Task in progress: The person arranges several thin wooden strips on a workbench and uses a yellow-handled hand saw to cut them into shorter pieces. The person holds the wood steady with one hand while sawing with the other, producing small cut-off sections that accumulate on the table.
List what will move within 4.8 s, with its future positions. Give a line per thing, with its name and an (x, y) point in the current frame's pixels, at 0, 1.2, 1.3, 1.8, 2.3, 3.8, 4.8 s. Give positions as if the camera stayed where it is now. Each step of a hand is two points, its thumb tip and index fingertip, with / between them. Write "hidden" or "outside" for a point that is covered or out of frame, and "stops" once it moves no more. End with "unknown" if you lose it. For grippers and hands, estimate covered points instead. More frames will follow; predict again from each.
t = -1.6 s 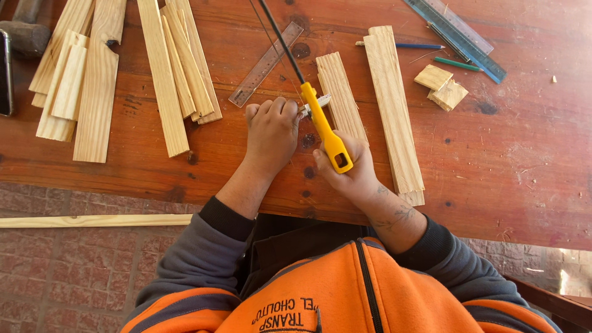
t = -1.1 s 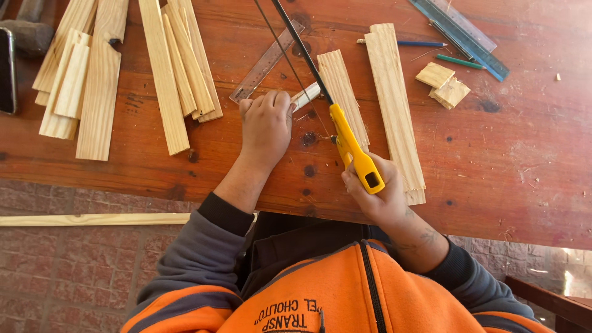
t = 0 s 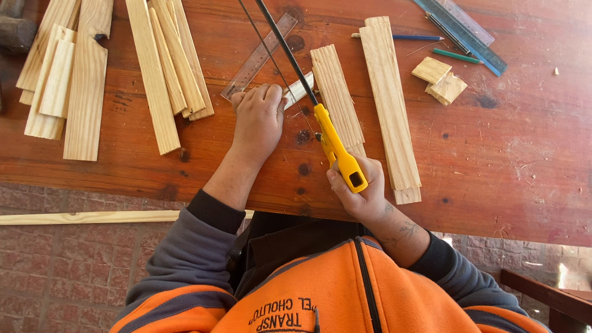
yellow-handled hacksaw: (321, 111) (338, 147) (341, 150) (301, 83) (301, 82) (469, 107) (413, 121)
short wooden block: (294, 93) (287, 91) (289, 92) (301, 103) (292, 98) (368, 113) (360, 113)
medium wooden strip with jagged ends: (339, 100) (339, 100) (339, 100) (339, 100) (339, 100) (358, 114) (338, 122)
left hand: (288, 102)/(280, 100) (279, 95)/(270, 99) (280, 95)/(271, 99) (293, 111)/(285, 111) (291, 104)/(283, 108) (366, 127)/(361, 99) (355, 133)/(356, 103)
right hand: (331, 170)/(335, 180) (355, 201)/(358, 212) (360, 206)/(364, 217) (316, 150)/(324, 161) (309, 146)/(315, 157) (445, 187)/(444, 194) (400, 189)/(402, 195)

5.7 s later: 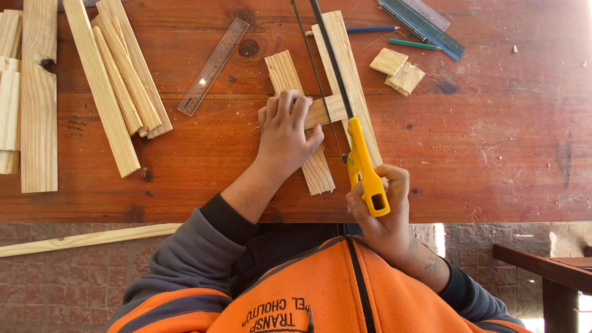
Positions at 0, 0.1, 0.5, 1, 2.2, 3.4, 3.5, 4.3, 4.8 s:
yellow-handled hacksaw: (354, 125) (349, 126) (341, 108) (349, 98) (349, 103) (349, 108) (356, 115) (335, 71) (355, 120)
right hand: (351, 194)/(369, 171) (348, 197)/(377, 162) (342, 176)/(357, 143) (348, 169)/(366, 135) (349, 165)/(368, 133) (354, 177)/(370, 143) (361, 183)/(378, 148) (341, 142)/(344, 107) (355, 183)/(363, 152)

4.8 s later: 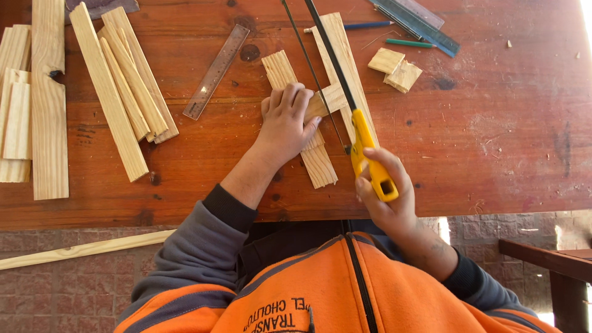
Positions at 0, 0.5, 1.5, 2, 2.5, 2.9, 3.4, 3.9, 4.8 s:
yellow-handled hacksaw: (358, 117) (357, 89) (350, 100) (355, 106) (350, 114) (352, 93) (350, 83) stops
right hand: (360, 178)/(367, 148) (363, 156)/(374, 122) (346, 163)/(355, 134) (356, 167)/(366, 137) (355, 172)/(357, 145) (358, 157)/(365, 126) (356, 151)/(363, 117) (354, 149)/(360, 115) (356, 144)/(364, 112)

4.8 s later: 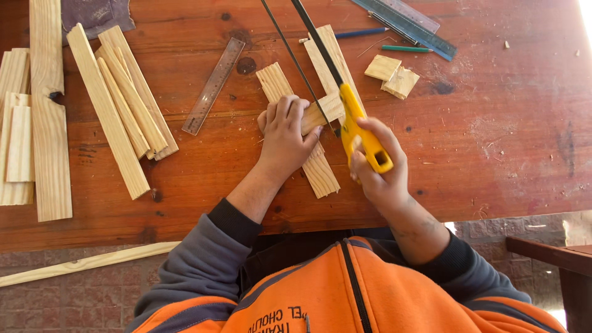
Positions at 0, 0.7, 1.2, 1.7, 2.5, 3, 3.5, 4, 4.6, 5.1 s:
yellow-handled hacksaw: (346, 91) (336, 81) (352, 118) (358, 115) (364, 118) (343, 79) (357, 103) (363, 121) (340, 85) (342, 95)
right hand: (356, 154)/(363, 121) (349, 148)/(352, 112) (362, 178)/(367, 147) (367, 180)/(373, 147) (370, 180)/(379, 148) (351, 146)/(357, 110) (361, 168)/(369, 135) (367, 182)/(373, 148) (351, 153)/(356, 116) (355, 160)/(360, 126)

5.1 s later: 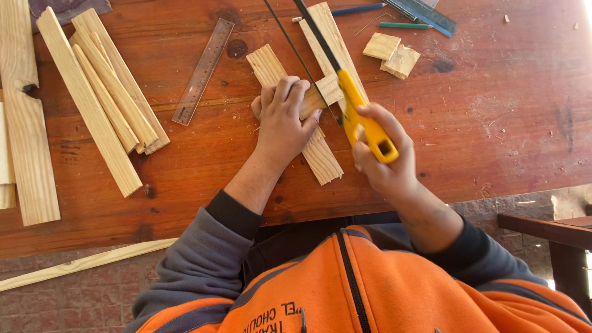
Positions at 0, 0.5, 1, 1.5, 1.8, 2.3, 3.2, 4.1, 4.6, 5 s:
yellow-handled hacksaw: (343, 78) (344, 86) (371, 116) (343, 70) (340, 79) (333, 57) (350, 71) (365, 104) (360, 108) (353, 70)
right hand: (358, 146)/(363, 110) (356, 159)/(357, 122) (381, 189)/(388, 149) (357, 141)/(358, 104) (356, 150)/(356, 112) (351, 131)/(350, 92) (361, 142)/(367, 104) (371, 168)/(376, 135) (369, 168)/(373, 137) (361, 138)/(371, 102)

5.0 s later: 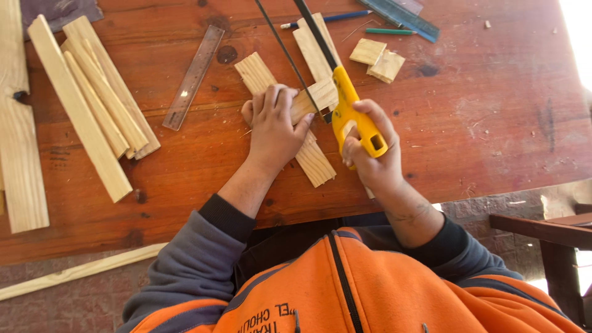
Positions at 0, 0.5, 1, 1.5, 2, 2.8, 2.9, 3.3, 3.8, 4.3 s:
yellow-handled hacksaw: (339, 74) (345, 119) (338, 95) (328, 80) (354, 132) (324, 72) (325, 74) (326, 72) (326, 81) (356, 132)
right hand: (349, 141)/(357, 105) (355, 180)/(358, 150) (348, 160)/(350, 127) (342, 148)/(345, 112) (362, 194)/(367, 163) (338, 141)/(341, 103) (336, 144)/(342, 106) (333, 146)/(341, 106) (335, 152)/(341, 114) (367, 196)/(370, 163)

